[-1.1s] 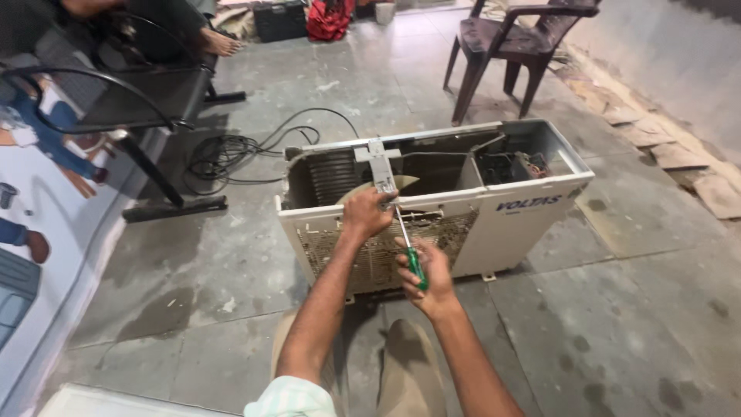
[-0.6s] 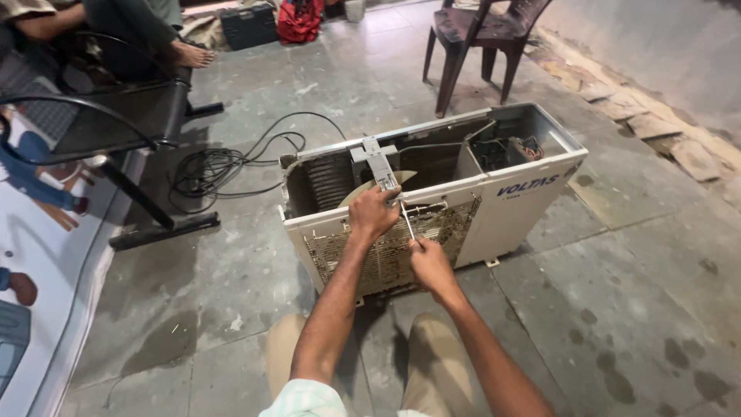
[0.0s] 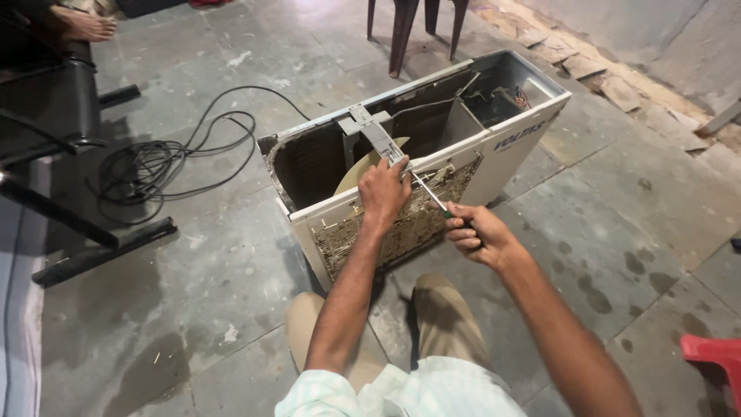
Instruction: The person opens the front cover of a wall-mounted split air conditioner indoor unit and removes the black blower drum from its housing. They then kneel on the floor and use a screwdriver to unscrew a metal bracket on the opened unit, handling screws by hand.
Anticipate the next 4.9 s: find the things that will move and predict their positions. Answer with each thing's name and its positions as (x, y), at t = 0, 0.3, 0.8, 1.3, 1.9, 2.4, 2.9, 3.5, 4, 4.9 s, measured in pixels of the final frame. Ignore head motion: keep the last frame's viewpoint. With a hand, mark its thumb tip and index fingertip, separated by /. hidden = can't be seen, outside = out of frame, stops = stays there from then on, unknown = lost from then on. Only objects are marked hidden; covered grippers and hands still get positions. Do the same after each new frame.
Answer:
left hand: (410, 176)/(408, 159) (409, 178)/(407, 161) (407, 181)/(393, 160) (406, 182)/(390, 162) (408, 182)/(394, 162) stops
right hand: (451, 206)/(432, 203) (452, 208)/(446, 193) (443, 217)/(436, 210) (457, 211)/(440, 204) (453, 216)/(439, 210) (452, 220)/(445, 212) (450, 225)/(450, 214) (443, 228)/(443, 211) (451, 215)/(439, 212) (448, 212)/(439, 210)

